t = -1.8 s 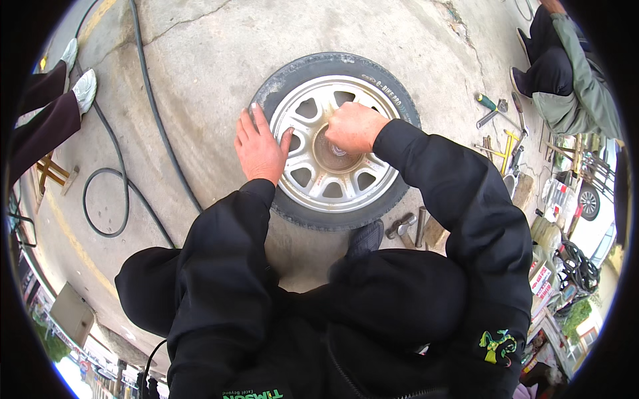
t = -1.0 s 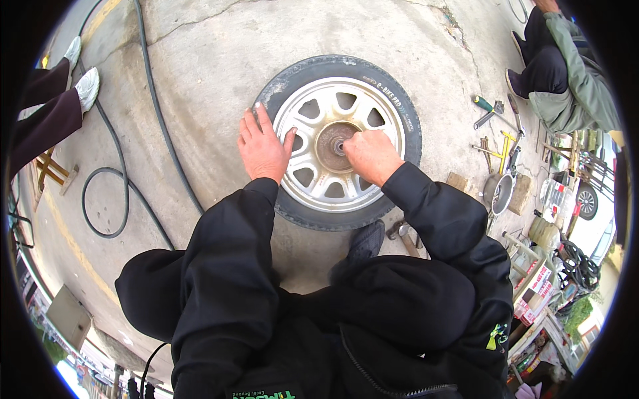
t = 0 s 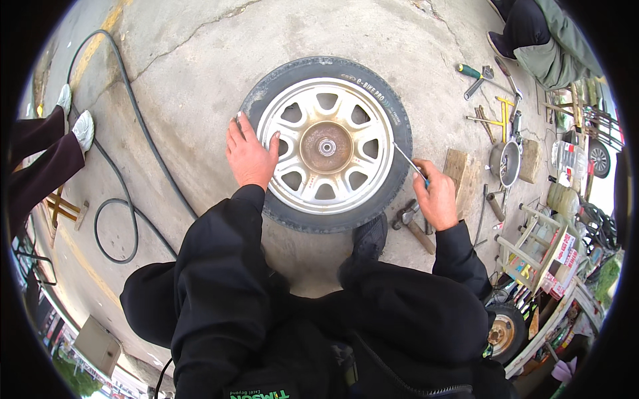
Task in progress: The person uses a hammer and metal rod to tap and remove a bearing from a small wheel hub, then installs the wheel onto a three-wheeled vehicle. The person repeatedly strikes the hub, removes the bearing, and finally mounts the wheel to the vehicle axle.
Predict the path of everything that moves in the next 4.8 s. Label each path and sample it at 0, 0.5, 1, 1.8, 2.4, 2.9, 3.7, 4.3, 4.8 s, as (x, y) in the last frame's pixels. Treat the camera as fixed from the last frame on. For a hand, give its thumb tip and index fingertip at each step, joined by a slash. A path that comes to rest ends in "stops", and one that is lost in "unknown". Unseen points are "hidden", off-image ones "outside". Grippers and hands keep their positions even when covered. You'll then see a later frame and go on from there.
ball-peen hammer with wooden handle: (416, 229) (416, 229) (416, 229) (416, 229) (416, 229) (416, 229) (416, 229) (411, 226) (382, 193)
thin metal punch rod: hidden (433, 237) (430, 236) (361, 157) (334, 155) (330, 146) (317, 140) (321, 138) (323, 138)
small blue-handled screwdriver: (413, 167) (447, 249) (466, 232) stops
left hand: (276, 134)/(240, 114) (245, 123)/(221, 105) (237, 127)/(205, 120) (265, 137)/(229, 131) (266, 137)/(230, 130) (266, 136)/(231, 128) (328, 145)/(322, 136) (329, 146)/(323, 118) (331, 146)/(321, 117)
right hand: (416, 174)/(414, 163) (436, 255)/(441, 252) (432, 247)/(439, 243) (387, 177)/(384, 166) (346, 175)/(343, 168) (326, 155)/(331, 142) (410, 233)/(422, 220) (407, 239)/(415, 231) (383, 193)/(392, 192)

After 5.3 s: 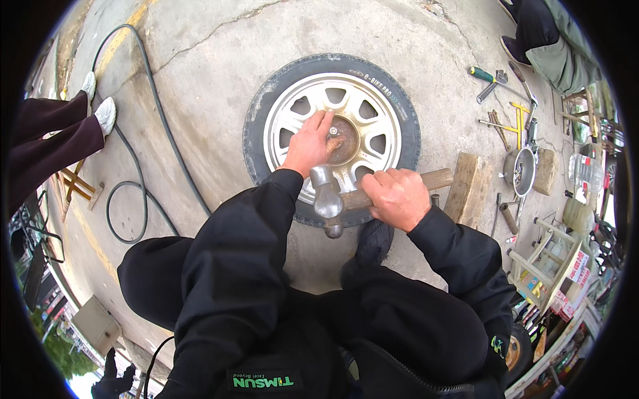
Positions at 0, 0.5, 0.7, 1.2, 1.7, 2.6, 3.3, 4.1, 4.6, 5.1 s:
ball-peen hammer with wooden handle: (367, 197) (368, 188) (371, 186) (418, 199) (414, 201) (404, 204) (373, 199) (359, 176) (338, 186) (342, 202)
thin metal punch rod: (333, 134) (335, 131) (334, 128) (282, 83) (310, 123) (322, 139) (343, 135) (347, 131) (354, 135) (348, 127)
left hand: (341, 141)/(331, 112) (342, 138)/(331, 109) (341, 138)/(331, 110) (301, 85)/(309, 88) (324, 127)/(322, 131) (331, 145)/(336, 139) (344, 138)/(342, 128) (345, 142)/(340, 133) (347, 134)/(343, 130) (346, 138)/(339, 128)
right hand: (373, 192)/(377, 189) (373, 182)/(376, 178) (377, 185)/(380, 176) (404, 204)/(409, 204) (399, 203)/(401, 207) (391, 204)/(395, 210) (364, 210)/(383, 198) (346, 187)/(370, 187) (327, 193)/(353, 190) (338, 199)/(362, 196)

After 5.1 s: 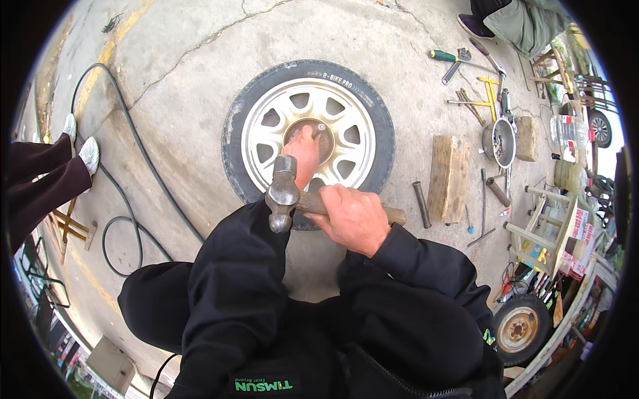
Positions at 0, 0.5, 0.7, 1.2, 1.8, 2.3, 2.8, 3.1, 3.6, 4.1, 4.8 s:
ball-peen hammer with wooden handle: (319, 203) (378, 172) (393, 174) (391, 176) (387, 170) (383, 166) (377, 177) (356, 171) (380, 163) (376, 160) (383, 185)
thin metal punch rod: (318, 132) (310, 151) (302, 137) (281, 129) (306, 142) (305, 137) (296, 136) (295, 141) (296, 143) (296, 144) (286, 121)
left hand: (318, 142)/(310, 134) (316, 148)/(315, 142) (312, 136)/(310, 133) (293, 127)/(294, 131) (315, 145)/(313, 140) (315, 141)/(311, 139) (305, 136)/(297, 134) (306, 138)/(297, 132) (302, 136)/(295, 119) (300, 136)/(294, 118) (297, 113)/(294, 112)
right hand: (315, 201)/(338, 194) (372, 179)/(378, 180) (386, 179)/(385, 187) (385, 184)/(384, 189) (381, 175)/(383, 183) (378, 170)/(381, 175) (388, 157)/(365, 176) (364, 141)/(340, 169) (392, 140)/(363, 164) (379, 143)/(349, 169) (394, 165)/(375, 180)

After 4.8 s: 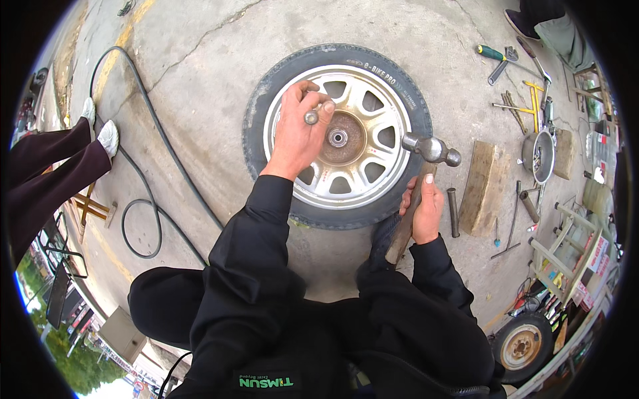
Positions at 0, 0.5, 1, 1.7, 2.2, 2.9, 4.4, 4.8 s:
small wheel with black tire and silver rim: (337, 137) (337, 137) (337, 137) (337, 137) (337, 137) (337, 137) (352, 50) (325, 75)
ball-peen hammer with wooden handle: (417, 193) (423, 189) (414, 189) (409, 186) (433, 199) hidden (429, 218) (429, 218)
thin metal punch rod: (316, 114) (292, 113) (308, 104) (344, 140) (311, 93) (438, 181) (444, 128) (415, 134)
left hand: (329, 107)/(326, 104) (314, 110)/(308, 127) (313, 111)/(316, 133) (341, 147)/(340, 136) (316, 85)/(323, 104) (352, 151)/(345, 128) (308, 111)/(388, 5) (296, 153)/(296, 68)
right hand: (431, 173)/(409, 185) (432, 174)/(413, 188) (415, 175)/(404, 191) (410, 170)/(400, 185) (421, 199)/(426, 206) (445, 159)/(431, 154) (431, 94)/(413, 91) (397, 131)/(395, 121)

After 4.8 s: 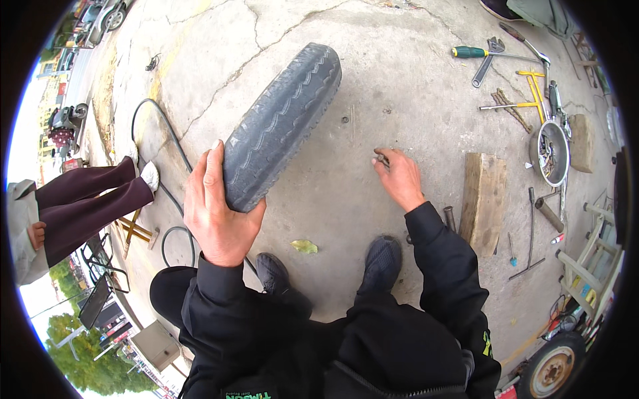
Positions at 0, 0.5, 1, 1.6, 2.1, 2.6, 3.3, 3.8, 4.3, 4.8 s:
small wheel with black tire and silver rim: (280, 127) (276, 143) (315, 166) (315, 166) (322, 163) stops
thin metal punch rod: (383, 160) (413, 140) (440, 182) (433, 197) (454, 231) (471, 263) (482, 268) stops
thick metal drift rod: (449, 217) (449, 217) (449, 217) (449, 217) (449, 217) (449, 217) (391, 221) (273, 196) (281, 166) (274, 110)
small metal bearing ring: (344, 120) (385, 121) (446, 111) stops
left hand: (252, 191)/(220, 142) (277, 237)/(241, 165) (352, 234)/(364, 201) (360, 236)/(370, 205) (354, 241)/(360, 205) (354, 233)/(361, 194) (392, 215)/(396, 213) (272, 172)/(286, 169) (267, 174)/(304, 128) (285, 116)/(290, 116)
right hand: (378, 159)/(378, 149) (390, 125)/(390, 117) (434, 177)/(436, 178) (436, 203)/(436, 190) (443, 240)/(447, 225) (463, 273)/(471, 262) (406, 254)/(411, 240) (430, 253)/(447, 239) stops

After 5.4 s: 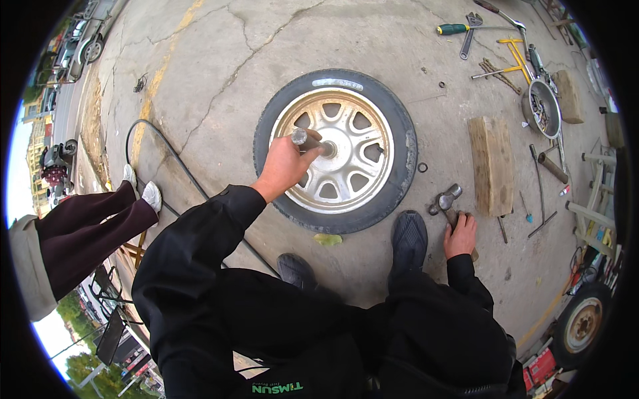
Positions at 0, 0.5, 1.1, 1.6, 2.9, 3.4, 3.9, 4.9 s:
ball-peen hammer with wooden handle: (451, 214) (451, 214) (451, 214) (451, 214) (361, 9) (416, 120) (383, 174) (398, 170)
thick metal drift rod: (310, 143) (314, 145) (315, 142) (314, 143) (339, 132) (335, 127) (331, 137) (336, 125)
left hand: (319, 151)/(316, 142) (322, 152)/(321, 143) (322, 151)/(321, 141) (323, 150)/(321, 141) (335, 149)/(322, 143) (332, 147)/(325, 141) (330, 151)/(332, 142) (328, 143)/(325, 139)
right hand: (450, 226)/(461, 212) (449, 227)/(459, 212) (449, 227)/(460, 212) (449, 227)/(460, 213) (356, 45)/(380, 63) (400, 144)/(417, 154) (368, 183)/(385, 195) (389, 189)/(404, 178)

